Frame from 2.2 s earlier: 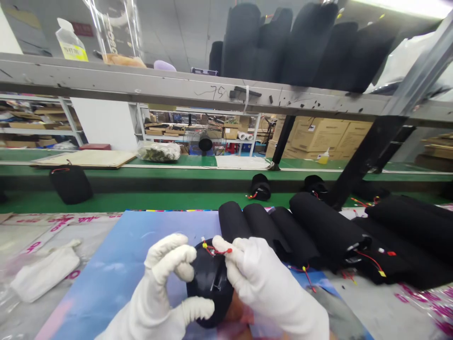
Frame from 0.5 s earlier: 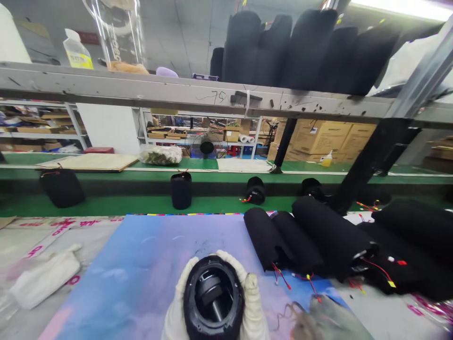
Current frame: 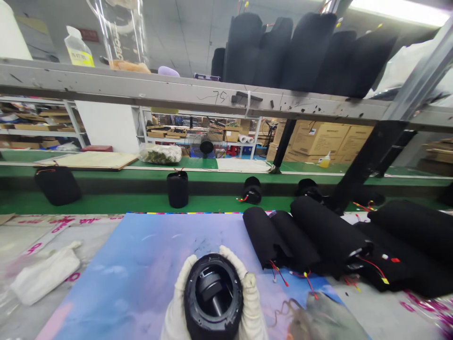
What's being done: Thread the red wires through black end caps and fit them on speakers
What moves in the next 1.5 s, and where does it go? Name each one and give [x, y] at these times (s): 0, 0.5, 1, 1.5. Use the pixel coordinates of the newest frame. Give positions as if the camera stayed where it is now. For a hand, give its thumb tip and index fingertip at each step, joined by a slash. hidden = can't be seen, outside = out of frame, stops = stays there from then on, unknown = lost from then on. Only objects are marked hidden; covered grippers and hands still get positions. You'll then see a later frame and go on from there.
right hand: [296, 282]/[276, 304] [228, 275]/[209, 264] [240, 276]/[219, 268] [229, 308]/[218, 263]

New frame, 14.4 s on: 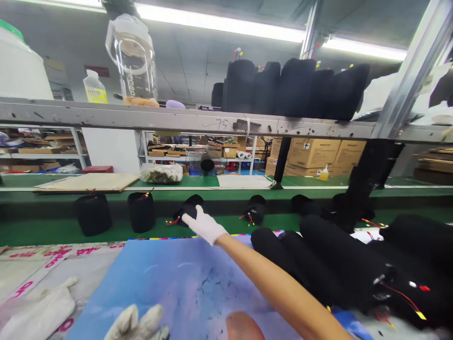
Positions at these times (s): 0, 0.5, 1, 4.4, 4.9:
black fabric-covered speaker with red wires: [188, 211] [192, 207] [391, 230] [217, 339] [217, 332]
right hand: [185, 220]/[192, 213] [191, 195]/[194, 197] [382, 227]/[386, 200] [235, 310]/[217, 291] [245, 297]/[216, 288]

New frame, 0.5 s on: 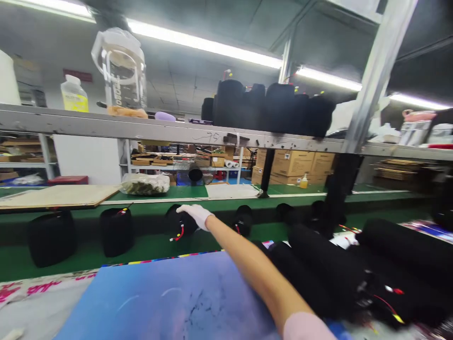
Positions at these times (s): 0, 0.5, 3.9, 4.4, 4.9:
black fabric-covered speaker with red wires: [180, 222] [367, 237] outside outside outside
right hand: [180, 209]/[183, 210] [360, 235]/[360, 208] outside/[211, 323] [242, 329]/[210, 320] outside/[225, 311]

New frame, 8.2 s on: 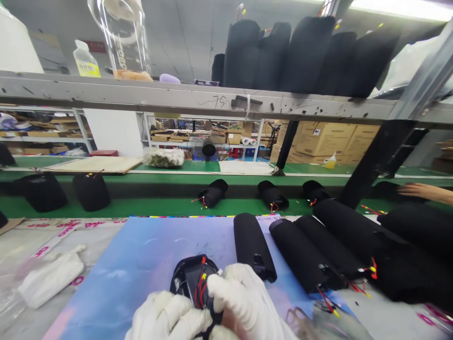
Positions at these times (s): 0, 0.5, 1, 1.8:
black fabric-covered speaker with red wires: [196, 291] [197, 294] [198, 296] [198, 300]
right hand: [221, 334]/[215, 292] [204, 303]/[212, 314] [227, 237]/[219, 234] [207, 274]/[196, 280]

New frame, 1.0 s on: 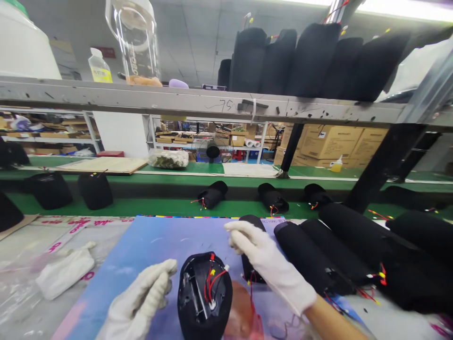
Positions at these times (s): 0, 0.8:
left hand: [162, 279]/[169, 265] [182, 258]/[198, 254]
right hand: [233, 237]/[225, 235] [213, 274]/[203, 279]

